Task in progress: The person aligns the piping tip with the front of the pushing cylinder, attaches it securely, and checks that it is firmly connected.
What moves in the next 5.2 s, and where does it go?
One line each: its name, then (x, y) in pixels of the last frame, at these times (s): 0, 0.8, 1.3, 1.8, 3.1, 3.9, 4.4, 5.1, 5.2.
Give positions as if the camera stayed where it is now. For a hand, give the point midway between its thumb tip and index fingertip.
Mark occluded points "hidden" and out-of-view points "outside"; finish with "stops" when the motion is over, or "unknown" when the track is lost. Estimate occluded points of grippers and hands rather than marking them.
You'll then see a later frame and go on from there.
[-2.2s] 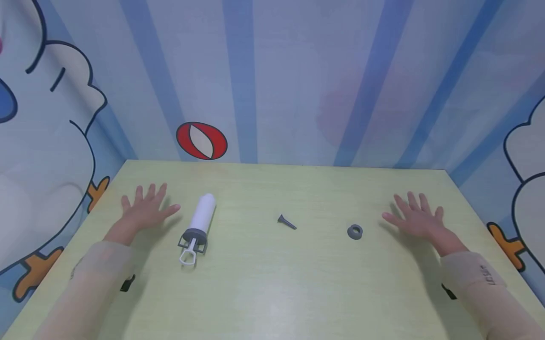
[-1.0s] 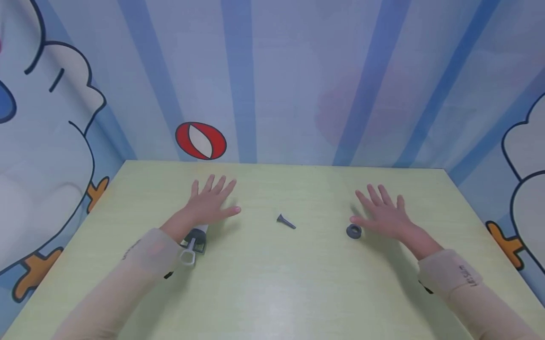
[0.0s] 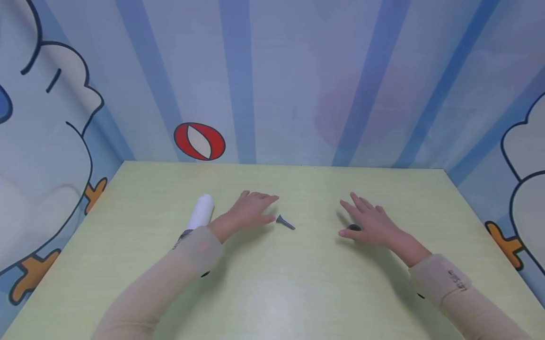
narrow gray piping tip: (284, 222) (284, 222) (285, 223) (286, 222) (288, 219) (283, 212) (282, 210) (288, 213) (289, 213)
gray coupler ring: (353, 229) (353, 229) (353, 229) (354, 229) (354, 228) (341, 216) (331, 213) (313, 213) (310, 214)
right hand: (334, 213) (338, 221) (339, 224) (340, 224) (341, 225) (332, 214) (323, 211) (306, 212) (304, 213)

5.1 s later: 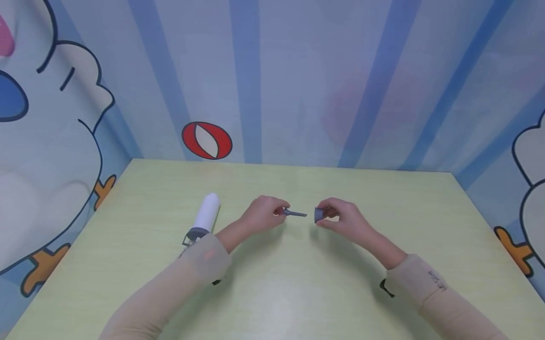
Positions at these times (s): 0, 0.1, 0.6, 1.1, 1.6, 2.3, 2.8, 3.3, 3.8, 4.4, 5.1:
narrow gray piping tip: (294, 213) (294, 213) (296, 215) (296, 216) (301, 218) (305, 217) (306, 218) (304, 220) (307, 219) (311, 217) (315, 216)
gray coupler ring: (319, 214) (317, 215) (309, 216) (303, 217) (299, 218) (300, 216) (299, 217) (296, 220) (299, 219) (304, 217) (308, 215)
left hand: (286, 209) (287, 209) (290, 211) (291, 212) (291, 212) (294, 210) (294, 212) (292, 214) (287, 213) (267, 208) (234, 199)
right hand: (312, 213) (310, 214) (304, 214) (297, 216) (294, 216) (295, 213) (294, 214) (291, 217) (293, 216) (298, 215) (302, 213)

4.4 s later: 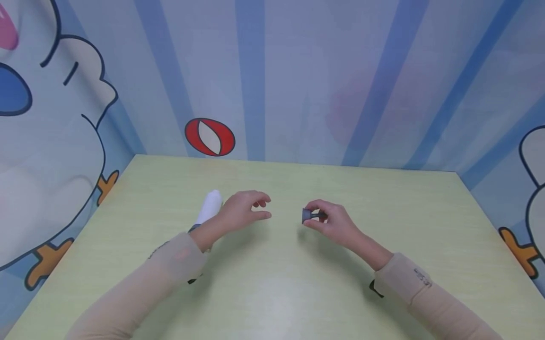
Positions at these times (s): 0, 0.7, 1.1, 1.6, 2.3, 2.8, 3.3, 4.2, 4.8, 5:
white piping cylinder with plunger: (207, 213) (207, 213) (207, 213) (208, 217) (209, 213) (219, 213) (233, 220) (248, 230) (257, 233) (258, 233)
narrow gray piping tip: (314, 215) (318, 214) (320, 214) (321, 214) (322, 215) (323, 216) (321, 215) (309, 219) (302, 223) (301, 223)
gray coupler ring: (307, 215) (311, 213) (312, 213) (313, 213) (314, 214) (315, 215) (312, 215) (301, 220) (293, 224) (292, 225)
left hand: (270, 206) (237, 196) (223, 197) (220, 198) (223, 195) (235, 199) (246, 208) (261, 221) (268, 225) (269, 226)
right hand: (301, 213) (305, 211) (306, 211) (307, 211) (308, 213) (309, 212) (307, 212) (295, 218) (288, 222) (288, 222)

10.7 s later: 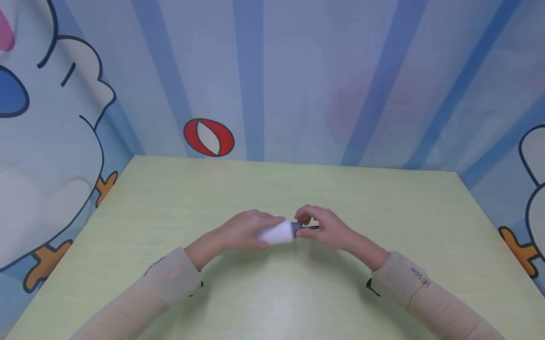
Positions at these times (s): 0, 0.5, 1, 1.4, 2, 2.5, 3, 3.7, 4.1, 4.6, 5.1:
white piping cylinder with plunger: (265, 235) (265, 235) (265, 236) (265, 235) (265, 235) (266, 237) (266, 236) (266, 240) (267, 245) (269, 249) (279, 248)
narrow gray piping tip: (307, 228) (308, 229) (310, 229) (307, 229) (309, 229) (312, 228) (308, 229) (308, 235) (308, 242) (310, 247) (317, 249)
gray coupler ring: (296, 229) (297, 230) (296, 231) (296, 230) (296, 230) (297, 231) (297, 231) (297, 236) (298, 241) (301, 247) (309, 248)
left hand: (276, 228) (277, 229) (277, 229) (276, 229) (277, 229) (278, 230) (278, 230) (278, 233) (278, 238) (279, 243) (287, 241)
right hand: (293, 223) (293, 227) (291, 223) (293, 228) (295, 221) (295, 222) (295, 228) (295, 234) (295, 240) (296, 244) (304, 244)

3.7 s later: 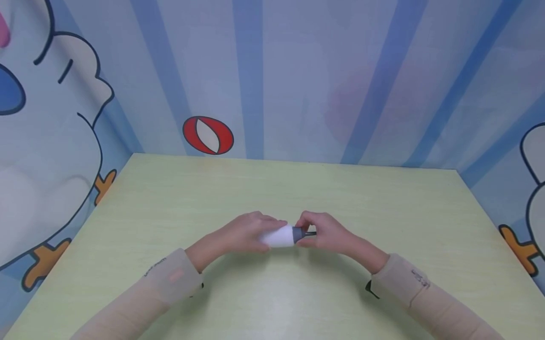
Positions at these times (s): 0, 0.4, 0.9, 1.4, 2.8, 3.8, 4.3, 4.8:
white piping cylinder with plunger: (266, 238) (266, 244) (269, 247) (278, 247) (292, 219) (291, 215) stops
narrow gray piping tip: (308, 233) (308, 240) (310, 245) (317, 247) (330, 220) stops
gray coupler ring: (297, 234) (298, 240) (300, 245) (309, 247) (322, 220) (321, 217) stops
left hand: (277, 232) (278, 236) (279, 241) (287, 239) (300, 215) (294, 211) (288, 209) (286, 209)
right hand: (294, 233) (295, 238) (296, 242) (304, 243) (316, 217) (316, 213) (320, 212) (321, 213)

